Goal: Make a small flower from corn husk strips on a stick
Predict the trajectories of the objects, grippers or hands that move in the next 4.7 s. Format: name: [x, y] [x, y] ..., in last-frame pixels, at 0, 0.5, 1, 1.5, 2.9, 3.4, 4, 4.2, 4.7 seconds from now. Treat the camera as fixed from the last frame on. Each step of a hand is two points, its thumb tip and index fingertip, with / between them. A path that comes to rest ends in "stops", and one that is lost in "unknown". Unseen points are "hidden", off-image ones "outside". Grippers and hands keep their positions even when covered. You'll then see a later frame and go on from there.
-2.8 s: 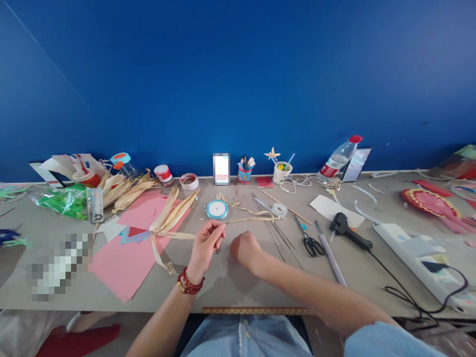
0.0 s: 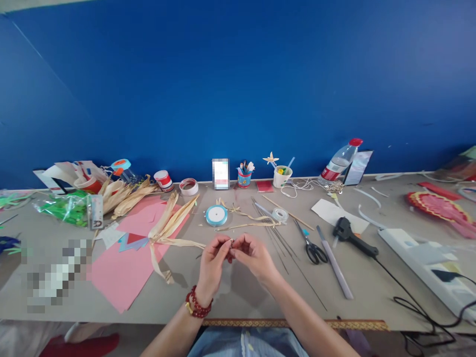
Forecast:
left hand: [230, 242]/[231, 242] [231, 244]/[232, 243] [232, 242]/[234, 244] [234, 247]/[237, 251] [232, 245]/[233, 253] [233, 245]/[232, 254] [231, 247]/[231, 252] [232, 249]/[229, 249] [232, 248]/[228, 241]
right hand: [232, 251]/[236, 250] [232, 251]/[239, 251] [239, 243]/[235, 240] [238, 243]/[237, 246] [237, 243]/[237, 247] [237, 245]/[235, 248] [236, 247]/[234, 249] [237, 248]/[234, 246] [239, 251]/[238, 245]

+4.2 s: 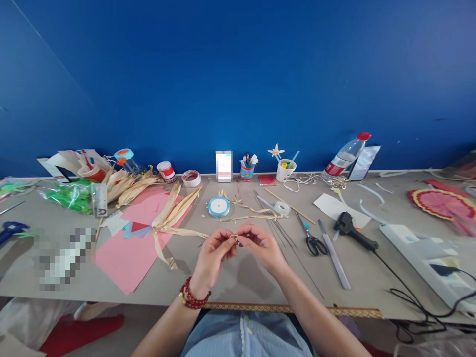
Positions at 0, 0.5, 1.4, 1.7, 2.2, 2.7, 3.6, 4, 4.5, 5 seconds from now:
thin wire stem with corn husk tip: [235, 237] [237, 238] [236, 246] stops
left hand: [234, 238]/[232, 239] [235, 237]/[231, 231] [237, 247]/[237, 251] [235, 245]/[234, 251] [237, 246]/[235, 252] [237, 245]/[234, 253] [238, 245]/[236, 254] [240, 247]/[238, 255] [239, 250]/[239, 256] [237, 250]/[239, 248]
right hand: [239, 237]/[237, 236] [242, 240]/[241, 235] [239, 244]/[241, 248] [241, 246]/[241, 243] [243, 243]/[241, 242] [243, 241]/[242, 245] [244, 242]/[244, 245] [243, 247]/[243, 247] stops

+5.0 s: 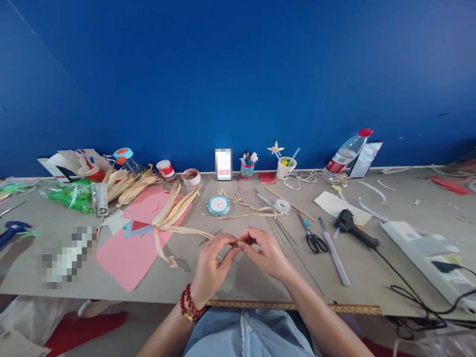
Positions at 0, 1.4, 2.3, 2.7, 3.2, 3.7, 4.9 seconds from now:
left hand: [236, 249]/[239, 247] [240, 250]/[238, 252] [237, 248]/[238, 257] [236, 250]/[240, 256] [236, 249]/[240, 247] [237, 247]/[239, 252] [235, 246]/[236, 253]

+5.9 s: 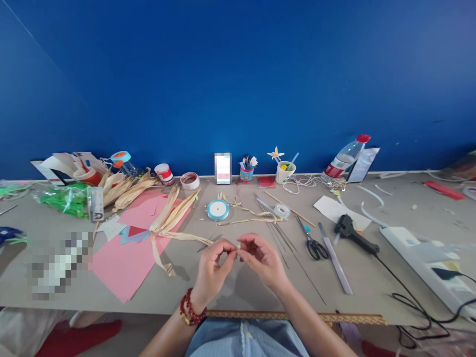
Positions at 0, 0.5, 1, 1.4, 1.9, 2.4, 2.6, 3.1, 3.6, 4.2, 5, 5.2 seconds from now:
thin wire stem with corn husk tip: [237, 249] [237, 253] [236, 253] [233, 251] [219, 246] [215, 241] [216, 239] [217, 239] [215, 239] [216, 239] [222, 243] [232, 246]
blue and white ribbon spool: [218, 209] [218, 209] [218, 209] [218, 209] [218, 209] [215, 206] [213, 190] [207, 191] stops
left hand: [235, 251]/[237, 257] [237, 254]/[237, 261] [236, 254]/[235, 260] [233, 251]/[232, 257] [218, 244]/[221, 248] [213, 244]/[216, 249] [216, 246]/[218, 251] [216, 245]/[218, 251] [213, 243]/[215, 245] [218, 246]/[220, 252] [222, 246]/[223, 252] [230, 245]/[230, 251]
right hand: [240, 251]/[238, 243] [240, 253]/[241, 253] [239, 253]/[240, 254] [235, 250]/[235, 250] [230, 231]/[225, 225] [214, 213]/[215, 193] [210, 199]/[212, 183] [218, 218]/[217, 221] [218, 204]/[216, 199] [231, 189]/[231, 185] [247, 242]/[244, 244] [239, 251]/[237, 248]

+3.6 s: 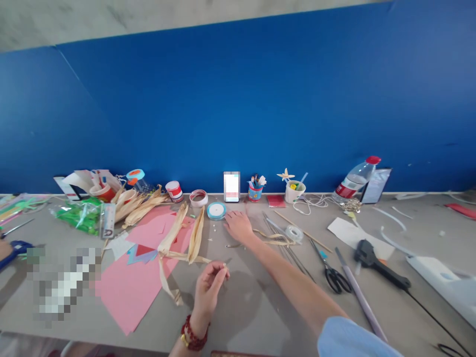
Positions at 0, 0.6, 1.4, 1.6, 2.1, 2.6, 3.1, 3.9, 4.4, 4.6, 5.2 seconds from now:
thin wire stem with corn husk tip: [226, 264] [227, 263] [234, 268] [244, 273] [252, 270] [252, 272] [251, 274] [239, 258] [255, 269] stops
left hand: [225, 268]/[226, 271] [230, 273]/[231, 279] [234, 273]/[235, 279] [242, 271]/[243, 279] [250, 272]/[253, 277] [249, 275]/[253, 281] [247, 278]/[253, 284] [236, 263]/[238, 266] [247, 281]/[254, 283] [247, 285]/[256, 286] [245, 291]/[257, 290]
right hand: [228, 224]/[225, 219] [240, 208]/[240, 204] [260, 269]/[256, 271] [252, 279]/[250, 275] [255, 270]/[256, 275] [255, 272]/[257, 278] [255, 274]/[257, 279] [263, 244]/[261, 246] [270, 270]/[263, 268] [272, 271]/[263, 264] [337, 276]/[339, 279]

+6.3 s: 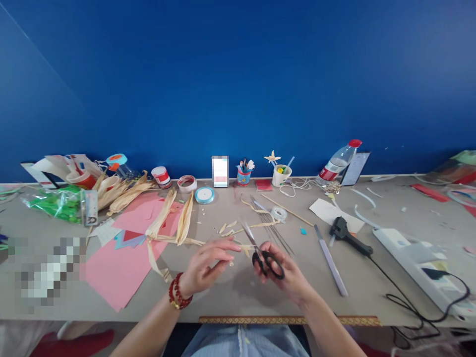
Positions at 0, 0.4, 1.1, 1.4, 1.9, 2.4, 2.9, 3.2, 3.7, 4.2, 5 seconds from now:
black-handled scissors: [259, 254] [245, 254] [262, 261] [255, 268] [254, 269] [255, 269] [255, 268] [255, 267] [261, 246] [258, 240] [252, 245]
left hand: [225, 261]/[234, 262] [234, 259]/[238, 262] [218, 264]/[228, 261] [223, 269]/[234, 266] [223, 270]/[233, 268] [222, 271]/[233, 269] [222, 270]/[234, 270] [222, 269]/[233, 268] [227, 270]/[234, 270] [233, 276]/[240, 276] [231, 249]/[232, 255]
right hand: [272, 263]/[264, 257] [254, 267]/[244, 261] [274, 278]/[262, 272] [265, 287]/[257, 276] [262, 284]/[260, 279] [261, 285]/[261, 280] [258, 285]/[265, 280] [257, 283]/[267, 277] [253, 258]/[258, 252] [249, 250]/[257, 246] [253, 252]/[254, 247]

